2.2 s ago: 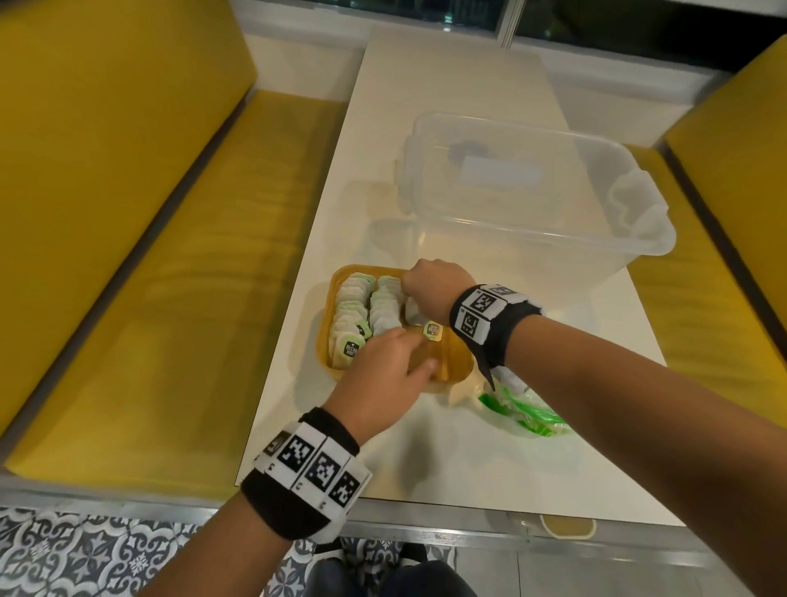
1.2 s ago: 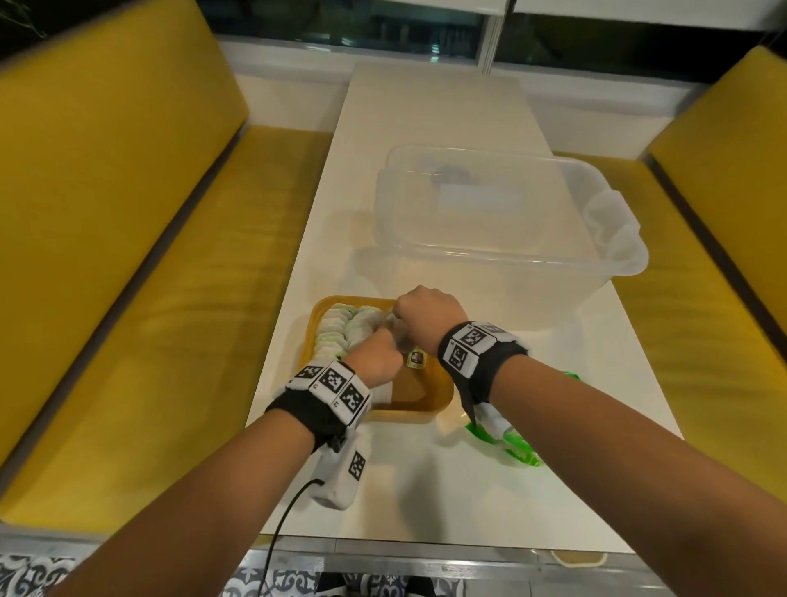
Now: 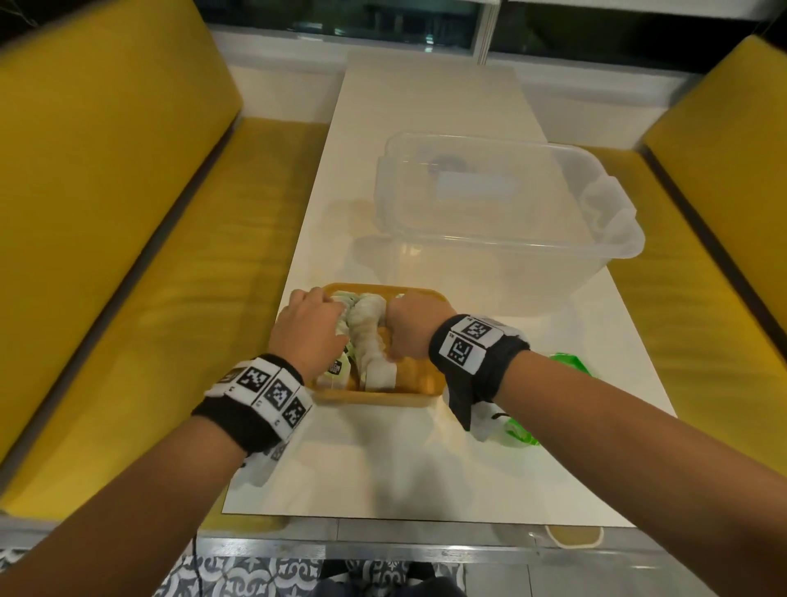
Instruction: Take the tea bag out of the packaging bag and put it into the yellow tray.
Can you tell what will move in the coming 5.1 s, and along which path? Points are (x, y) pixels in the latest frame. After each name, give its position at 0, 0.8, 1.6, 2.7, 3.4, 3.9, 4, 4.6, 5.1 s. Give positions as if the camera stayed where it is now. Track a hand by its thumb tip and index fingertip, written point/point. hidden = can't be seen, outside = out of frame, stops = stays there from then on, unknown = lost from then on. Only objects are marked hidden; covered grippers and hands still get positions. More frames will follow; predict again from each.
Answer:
left hand: (345, 325)/(344, 302) (350, 313)/(357, 292) (359, 337)/(354, 308) (344, 325)/(350, 314) (345, 351)/(347, 336) (363, 410)/(377, 399) (355, 410)/(379, 398) (355, 414)/(380, 397) (365, 408)/(381, 389)
right hand: (389, 351)/(398, 336) (379, 354)/(393, 346) (366, 356)/(381, 354) (369, 358)/(387, 340) (374, 360)/(383, 349) (420, 315)/(421, 307) (409, 319)/(416, 306) (410, 303)/(408, 295) (425, 289)/(416, 283)

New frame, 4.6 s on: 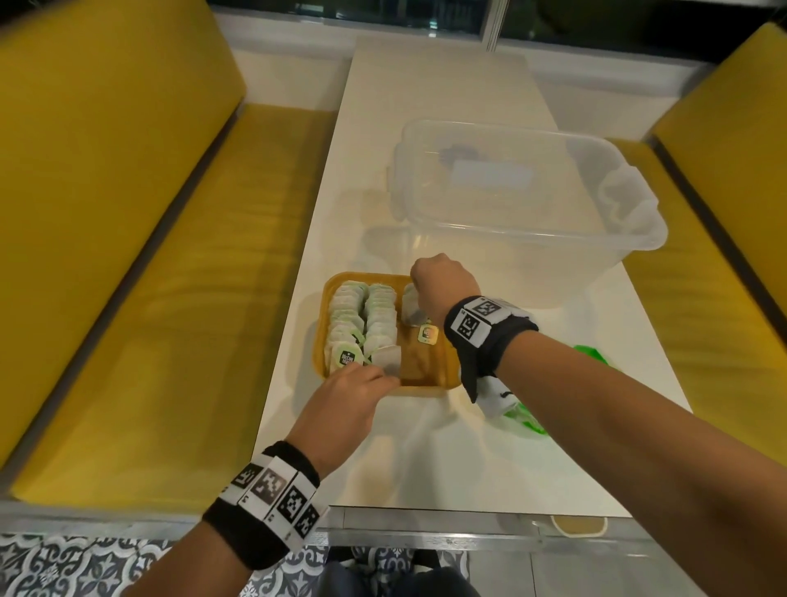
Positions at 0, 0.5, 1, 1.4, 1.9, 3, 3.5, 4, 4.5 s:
green and clear packaging bag: (541, 400) (541, 400) (573, 404) (576, 397) (603, 419) (559, 388) (558, 395) stops
white tea bag with green tag: hidden hidden hidden hidden (585, 353) (528, 326) (556, 312) (573, 347) (504, 335)
white tea bag with green tag: hidden hidden hidden hidden hidden (582, 391) (655, 361) (644, 309) (595, 306)
left hand: (372, 404)/(398, 388) (383, 399)/(400, 380) (536, 382)/(543, 365) (539, 385)/(560, 360) (600, 380)/(599, 348) (528, 339)/(532, 340) (559, 285)/(572, 295) (561, 269)/(597, 292) (516, 325)/(529, 318)
right hand: (426, 293)/(424, 285) (443, 280)/(433, 274) (589, 364)/(572, 361) (575, 386)/(574, 390) (590, 367)/(591, 367) (565, 390)/(570, 377) (616, 336)/(605, 332) (604, 280)/(589, 270) (558, 268)/(558, 263)

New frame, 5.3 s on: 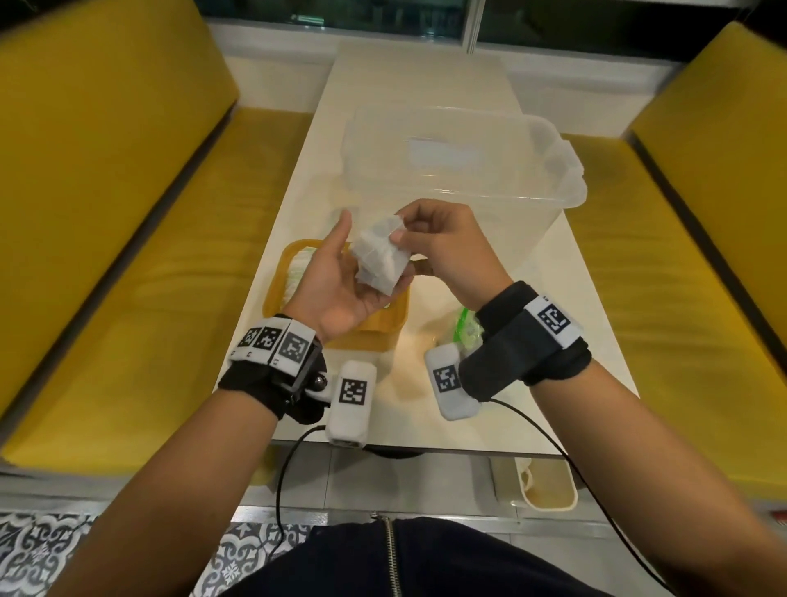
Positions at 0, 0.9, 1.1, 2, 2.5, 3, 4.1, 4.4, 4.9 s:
white tea bag with green tag: (373, 273) (294, 269) (297, 265) (318, 269) (308, 246) (312, 242) (288, 250) stops
white tea bag with green tag: (381, 252) (350, 247) (357, 274) (356, 278) (356, 278) (356, 278) hidden hidden hidden
white tea bag with green tag: hidden hidden hidden hidden (325, 267) (332, 263) (373, 288) (372, 291) (361, 282)
left hand: (351, 213)/(394, 231) (304, 244)/(317, 248) (305, 249)/(321, 249) (327, 257)/(342, 258) (325, 236)/(335, 236) (311, 223)/(331, 232) (296, 237)/(312, 239) stops
right hand: (395, 235)/(394, 231) (379, 229)/(371, 227) (371, 259)/(366, 264) (364, 226)/(358, 235) (319, 263)/(332, 243) (341, 251)/(344, 246) (377, 269)/(377, 271) (382, 272)/(384, 270) (368, 289)/(366, 284)

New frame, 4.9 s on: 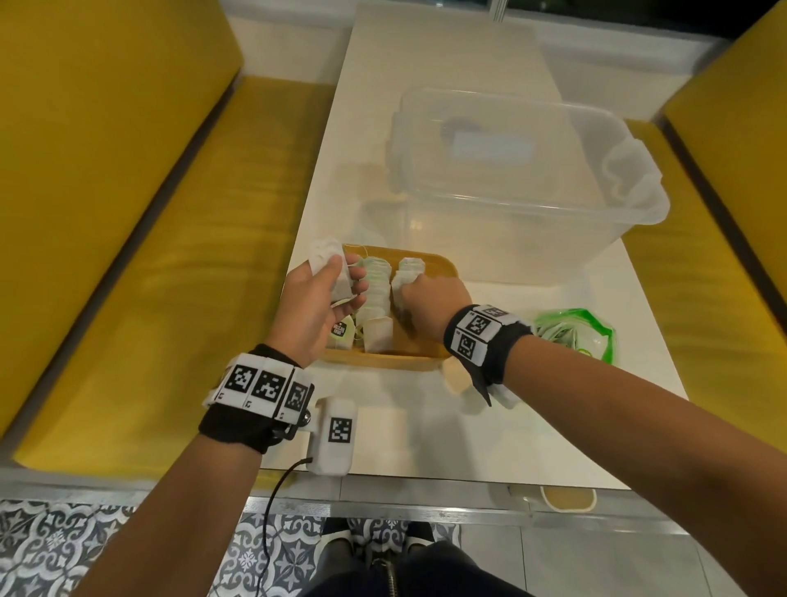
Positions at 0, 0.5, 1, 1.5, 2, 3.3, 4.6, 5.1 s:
white tea bag with green tag: (330, 270) (344, 273) (343, 274) (384, 279) (400, 284) (391, 289) (338, 278) (329, 271)
white tea bag with green tag: (402, 293) (405, 300) (407, 302) (415, 312) stops
white tea bag with green tag: hidden hidden hidden (385, 264) (404, 266) (392, 237) (415, 268) (417, 280)
left hand: (339, 255)/(358, 257) (350, 262)/(369, 264) (348, 261)/(368, 264) (401, 277)/(413, 271) (401, 280)/(409, 273) (382, 288)/(392, 290) (373, 274)/(370, 278) (355, 265)/(357, 281)
right hand: (412, 303)/(409, 296) (406, 302)/(404, 273) (402, 306)/(396, 280) (388, 275)/(375, 255) (415, 251)/(405, 251) (413, 239)/(412, 243) (419, 266)/(400, 277) (402, 269)/(399, 274)

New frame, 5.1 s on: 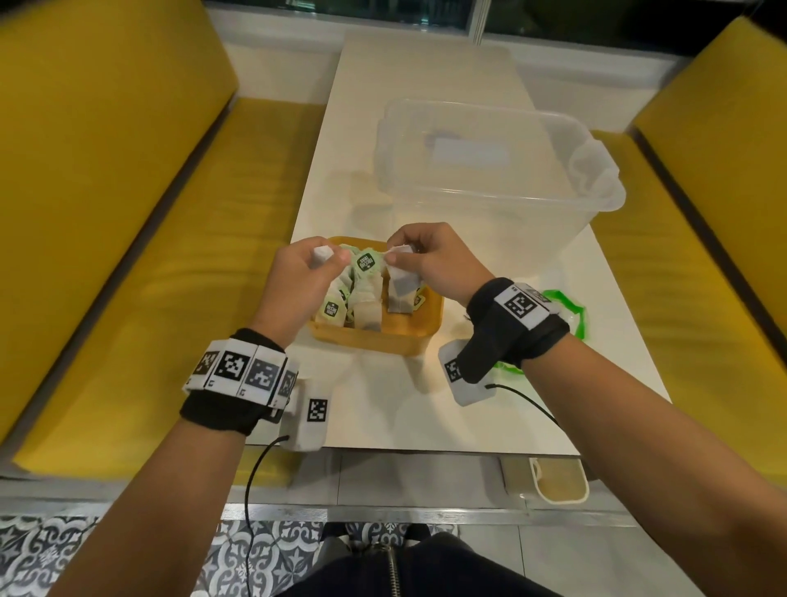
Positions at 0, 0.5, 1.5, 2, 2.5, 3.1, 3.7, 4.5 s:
white tea bag with green tag: (322, 255) (330, 257) (340, 258) (348, 260) (342, 263) (324, 248) (295, 240) (394, 246)
white tea bag with green tag: (402, 265) (395, 271) (410, 249) (416, 241) (414, 252) (423, 260) (444, 264) (432, 183)
left hand: (346, 249)/(348, 263) (349, 250)/(352, 262) (366, 251)/(366, 258) (385, 265)/(375, 244) (366, 260)/(367, 265) (347, 234)/(349, 242) (286, 201)/(301, 206) (425, 242)/(426, 240)
right hand: (388, 254)/(386, 260) (375, 258)/(376, 275) (382, 263)/(381, 268) (387, 254)/(389, 262) (387, 267)/(388, 274) (398, 281)/(402, 283) (432, 250)/(424, 258) (414, 194)/(409, 180)

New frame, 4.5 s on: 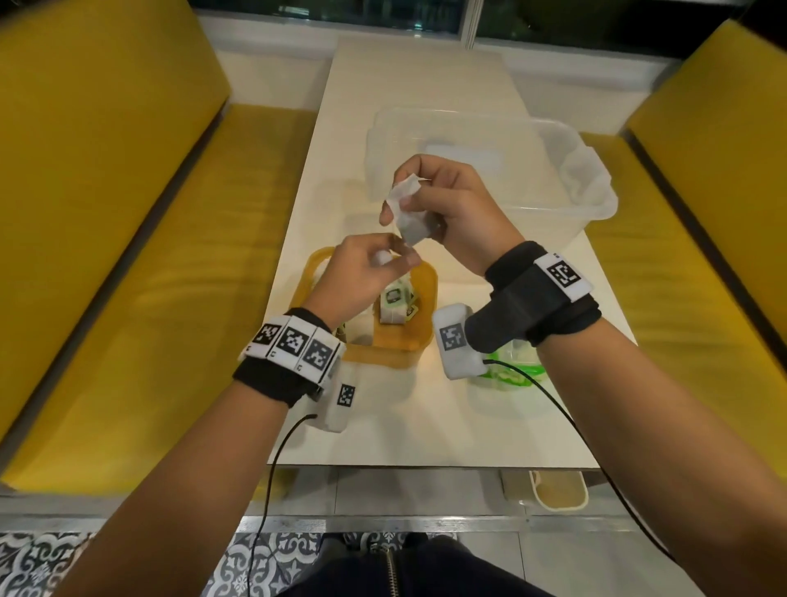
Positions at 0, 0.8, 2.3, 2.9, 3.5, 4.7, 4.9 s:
white tea bag with green tag: (384, 259) (357, 265) (304, 277) (350, 283) (400, 297) (398, 314) (398, 314)
white tea bag with green tag: (409, 209) (399, 274) (385, 304) (397, 311) (397, 311) hidden hidden
left hand: (414, 254)/(416, 253) (382, 260)/(395, 269) (326, 268)/(336, 269) (354, 289)/(359, 269) (391, 303)/(372, 267) (351, 282)/(349, 268) (384, 286)/(386, 272)
right hand: (401, 208)/(395, 194) (395, 283)/(385, 276) (396, 304)/(393, 302) (409, 272)/(401, 259) (400, 296)/(395, 289) (408, 293)/(392, 271) (478, 276)/(474, 278)

